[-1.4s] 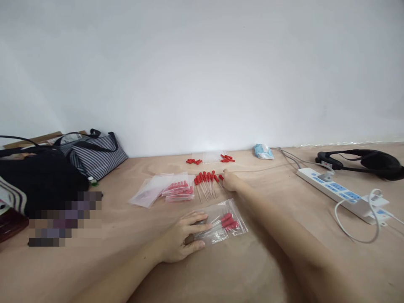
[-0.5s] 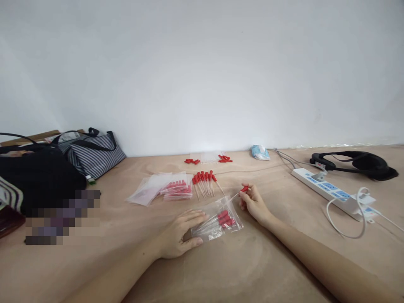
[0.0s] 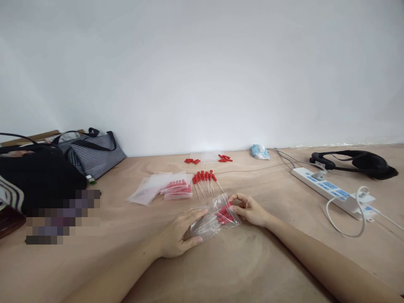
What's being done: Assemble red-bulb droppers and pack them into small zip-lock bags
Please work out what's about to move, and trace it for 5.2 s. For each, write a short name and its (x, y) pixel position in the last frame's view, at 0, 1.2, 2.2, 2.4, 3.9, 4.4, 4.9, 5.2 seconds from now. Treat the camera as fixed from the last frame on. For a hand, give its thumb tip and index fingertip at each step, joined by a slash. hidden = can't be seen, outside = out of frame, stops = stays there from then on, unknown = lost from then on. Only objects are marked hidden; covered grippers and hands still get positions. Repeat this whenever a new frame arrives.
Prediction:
clear zip-lock bag: (215, 217) (219, 221) (219, 221) (218, 220) (214, 221) (213, 223) (213, 223) (212, 227)
red-bulb dropper: hidden (227, 182) (245, 203) (243, 204) (222, 220) hidden hidden hidden
red-bulb dropper: hidden (226, 182) (237, 189) (237, 189) (237, 189) (237, 189) (240, 201) (239, 201)
left hand: (200, 239)/(208, 211) (200, 243)/(210, 224) (201, 242)/(210, 223) (201, 242)/(211, 222) (200, 242)/(210, 222) (202, 246)/(210, 223) (212, 212)/(212, 202) (218, 213)/(212, 212)
right hand: (229, 207)/(230, 205) (223, 182)/(223, 177) (242, 200)/(250, 194) (243, 201)/(250, 197) (233, 230)/(229, 223) (231, 240)/(227, 218) (239, 203)/(238, 196) (237, 204)/(240, 202)

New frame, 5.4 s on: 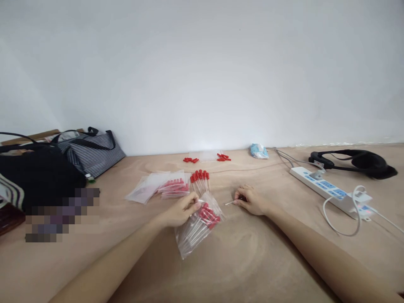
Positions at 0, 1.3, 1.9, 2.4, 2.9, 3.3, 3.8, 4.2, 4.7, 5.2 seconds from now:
clear zip-lock bag: (199, 224) (123, 194) stops
clear zip-lock bag: hidden (148, 188) (205, 224) (211, 218) stops
red-bulb dropper: (235, 201) (234, 201) (234, 199) (244, 202) (233, 208) (226, 210) (215, 213) (213, 215) (209, 218) (209, 218)
red-bulb dropper: hidden hidden hidden hidden hidden hidden hidden hidden (208, 182) (215, 189)
left hand: (204, 204)/(198, 208) (144, 196)/(147, 195) (190, 235)/(204, 227) (196, 232)/(204, 223) (196, 231)/(204, 217) (195, 231)/(202, 207) (196, 231)/(203, 211) (191, 233)/(201, 221) stops
right hand: (234, 202)/(236, 202) (234, 201)/(237, 202) (240, 198)/(240, 201) (245, 203)/(247, 207) (235, 210)/(233, 213) (229, 214)/(223, 209) (219, 211)/(224, 212) (221, 212)/(221, 208) (218, 182)/(220, 182) unknown

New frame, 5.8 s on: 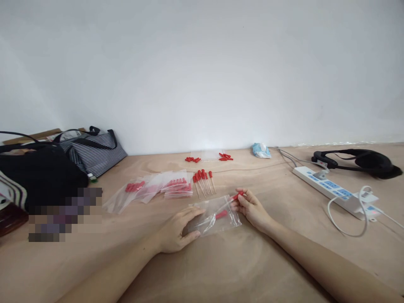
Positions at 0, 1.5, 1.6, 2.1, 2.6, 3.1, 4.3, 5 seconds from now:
red-bulb dropper: (212, 181) hidden (239, 190) (235, 199) (216, 210) hidden hidden hidden
red-bulb dropper: hidden hidden hidden hidden hidden (208, 179) (243, 198) (241, 199)

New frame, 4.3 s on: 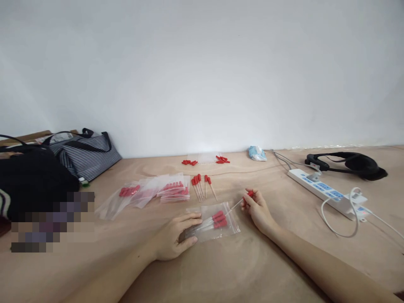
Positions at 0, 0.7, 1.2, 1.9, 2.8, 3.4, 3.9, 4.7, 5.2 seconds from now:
clear zip-lock bag: (213, 221) (213, 220) (211, 220) (210, 222) (211, 222) (211, 221) (211, 220) (211, 220) (237, 199)
red-bulb dropper: (241, 201) (239, 203) (226, 212) (215, 217) hidden hidden hidden hidden hidden
red-bulb dropper: (211, 187) (211, 187) (211, 187) (211, 187) (222, 178) (235, 198) (221, 206) hidden hidden
left hand: (194, 240)/(203, 223) (194, 240)/(203, 222) (194, 239)/(203, 216) (195, 239)/(204, 215) (194, 240)/(204, 222) (194, 238)/(202, 215) (194, 239)/(202, 215) (194, 239)/(203, 217) (191, 223)/(195, 215)
right hand: (245, 193)/(247, 190) (242, 196)/(246, 195) (229, 209)/(235, 209) (223, 218)/(226, 216) (221, 177)/(223, 167) (237, 193)/(243, 192) (230, 200)/(233, 201) (223, 203)/(224, 204) (249, 195)/(250, 197)

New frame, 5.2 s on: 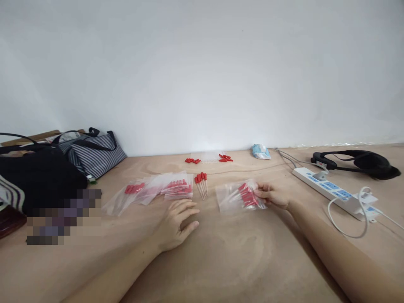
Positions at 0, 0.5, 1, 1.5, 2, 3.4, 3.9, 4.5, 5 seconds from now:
clear zip-lock bag: (240, 197) (254, 181) stops
clear zip-lock bag: (150, 189) (153, 185) (197, 200) (209, 221) (209, 219) stops
red-bulb dropper: (206, 183) (206, 183) (206, 183) (207, 182) (241, 195) (212, 224) stops
red-bulb dropper: hidden hidden hidden hidden (204, 182) (204, 182) (203, 180) (241, 186) (231, 199)
left hand: (194, 220)/(198, 213) (147, 194)/(151, 189) (181, 213)/(194, 204) (196, 242)/(205, 223) (196, 242)/(205, 222) (195, 234)/(204, 219) (194, 235)/(204, 222) (193, 235)/(194, 228) (194, 236)/(196, 226)
right hand: (252, 193)/(253, 196) (255, 185)/(260, 187) (226, 190)/(231, 194) (205, 182)/(206, 179) (240, 190)/(246, 180) (224, 200)/(226, 204) (202, 179)/(203, 178) (239, 183)/(244, 172) (236, 193)/(237, 192)

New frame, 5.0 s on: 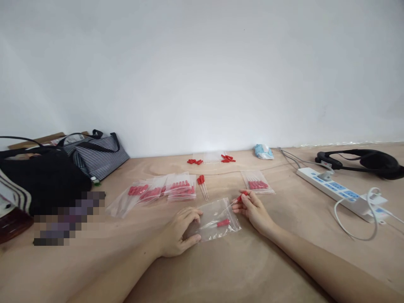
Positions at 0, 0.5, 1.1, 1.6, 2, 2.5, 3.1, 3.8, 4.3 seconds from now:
red-bulb dropper: (235, 200) (220, 217) hidden hidden hidden hidden hidden hidden hidden
red-bulb dropper: (205, 185) (205, 185) (205, 185) (223, 185) (237, 185) (246, 191) (217, 215) hidden hidden
red-bulb dropper: (203, 186) (203, 186) (203, 186) (220, 185) (233, 184) (233, 184) (233, 184) (241, 188) (247, 191)
red-bulb dropper: (201, 188) (201, 188) (201, 188) (215, 188) (228, 188) stops
left hand: (198, 237)/(200, 228) (199, 237)/(206, 217) (198, 239)/(207, 221) (199, 239)/(207, 222) (199, 238)/(207, 220) (199, 237)/(207, 217) (198, 237)/(207, 212) (200, 237)/(209, 224) (199, 237)/(210, 221)
right hand: (240, 194)/(241, 193) (223, 216)/(228, 216) (208, 186)/(211, 183) unknown

